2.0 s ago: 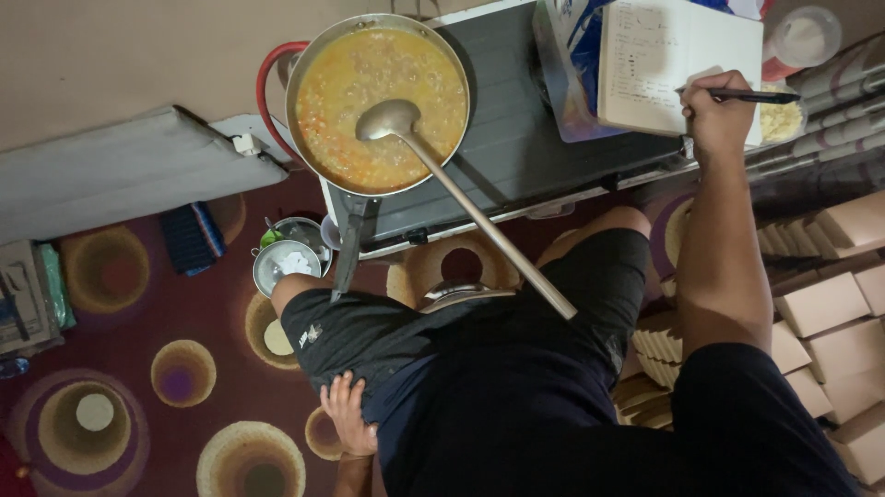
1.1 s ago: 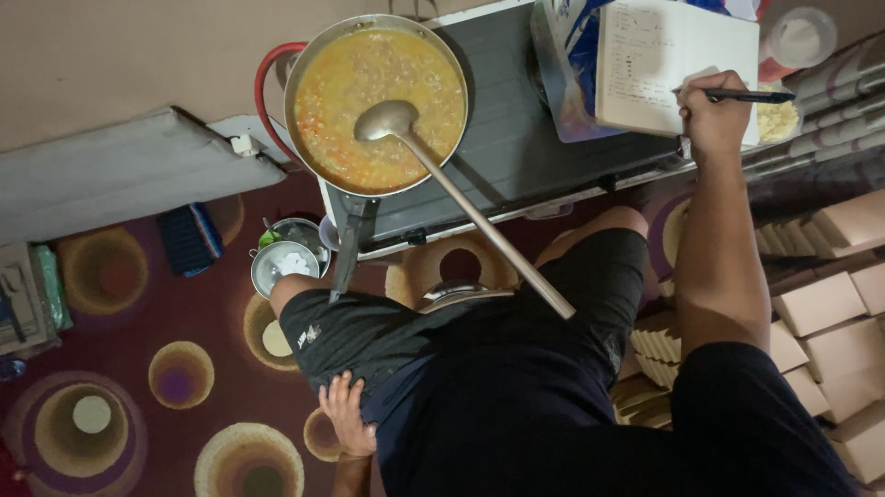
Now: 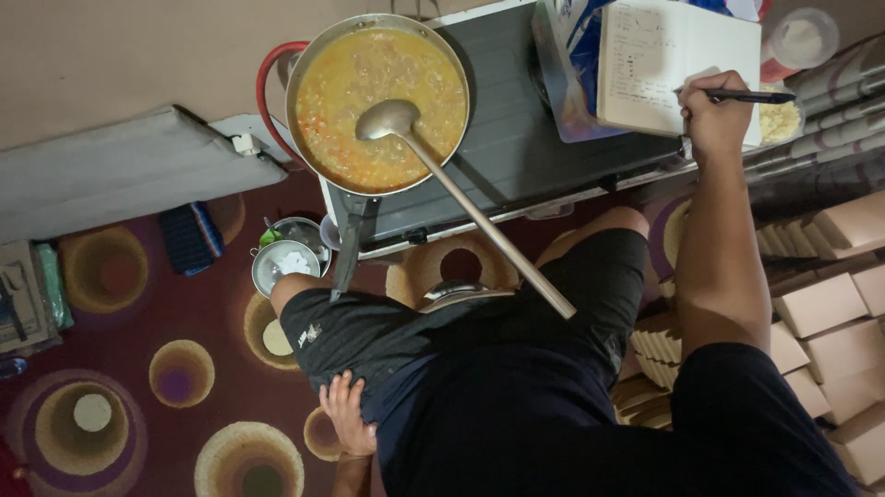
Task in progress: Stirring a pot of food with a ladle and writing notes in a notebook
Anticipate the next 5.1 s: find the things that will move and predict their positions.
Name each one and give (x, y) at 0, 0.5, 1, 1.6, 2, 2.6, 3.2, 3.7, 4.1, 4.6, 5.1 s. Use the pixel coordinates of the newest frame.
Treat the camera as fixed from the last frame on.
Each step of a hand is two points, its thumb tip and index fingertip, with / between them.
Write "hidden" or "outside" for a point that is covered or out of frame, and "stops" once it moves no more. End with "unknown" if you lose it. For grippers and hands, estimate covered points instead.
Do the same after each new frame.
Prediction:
black pen: (737, 95) (739, 95) (748, 96) (734, 111) (724, 110) (740, 114) (746, 111) (756, 114) (753, 114) (736, 107) (715, 91)
left hand: (374, 427)/(362, 379) (374, 427)/(363, 379) (370, 387)/(364, 367) (509, 441)/(528, 454) (505, 449)/(523, 450) (557, 427)/(571, 415) (451, 439)/(474, 463) (525, 444)/(524, 444) (558, 414)/(561, 406) (367, 419)/(366, 429) (339, 475)/(338, 467)
right hand: (687, 97)/(699, 89) (686, 95)/(698, 91) (697, 92)/(713, 91) (688, 106)/(696, 100) (676, 99)/(685, 99) (691, 102)/(700, 99) (693, 104)/(706, 101) (702, 103)/(713, 100) (700, 104)/(713, 102) (688, 96)/(694, 96) (666, 87)/(675, 85)

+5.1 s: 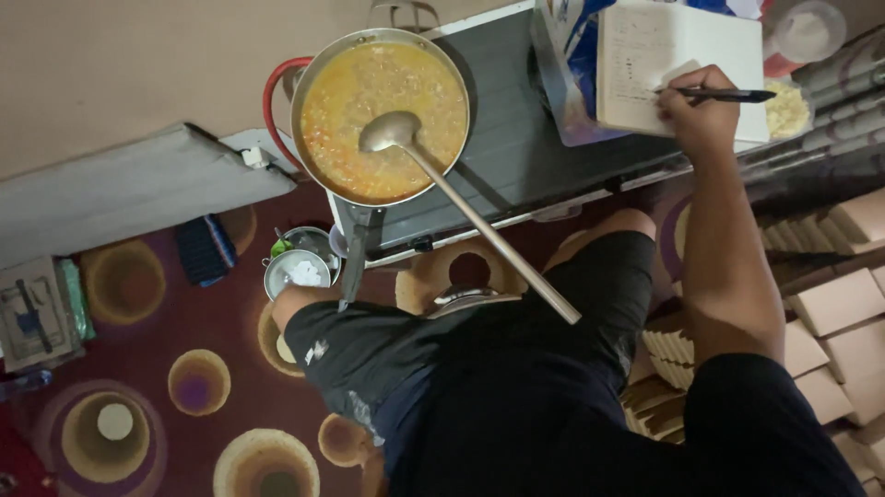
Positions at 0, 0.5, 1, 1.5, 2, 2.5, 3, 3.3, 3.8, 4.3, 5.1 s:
black pen: (718, 94) (710, 97) (712, 97) (715, 97) (712, 100) (713, 99) (713, 100) (747, 103) stops
left hand: (352, 483)/(351, 474) (325, 428)/(319, 421) (354, 404)/(324, 394) (372, 393)/(330, 378) (376, 362)/(328, 377) stops
right hand: (668, 91)/(677, 88) (657, 98)/(669, 95) (659, 97)/(669, 94) (661, 98)/(671, 94) (659, 100)/(671, 95) (663, 98)/(670, 97) (662, 99)/(669, 99) (696, 98)/(702, 94) (692, 108)/(703, 105) stops

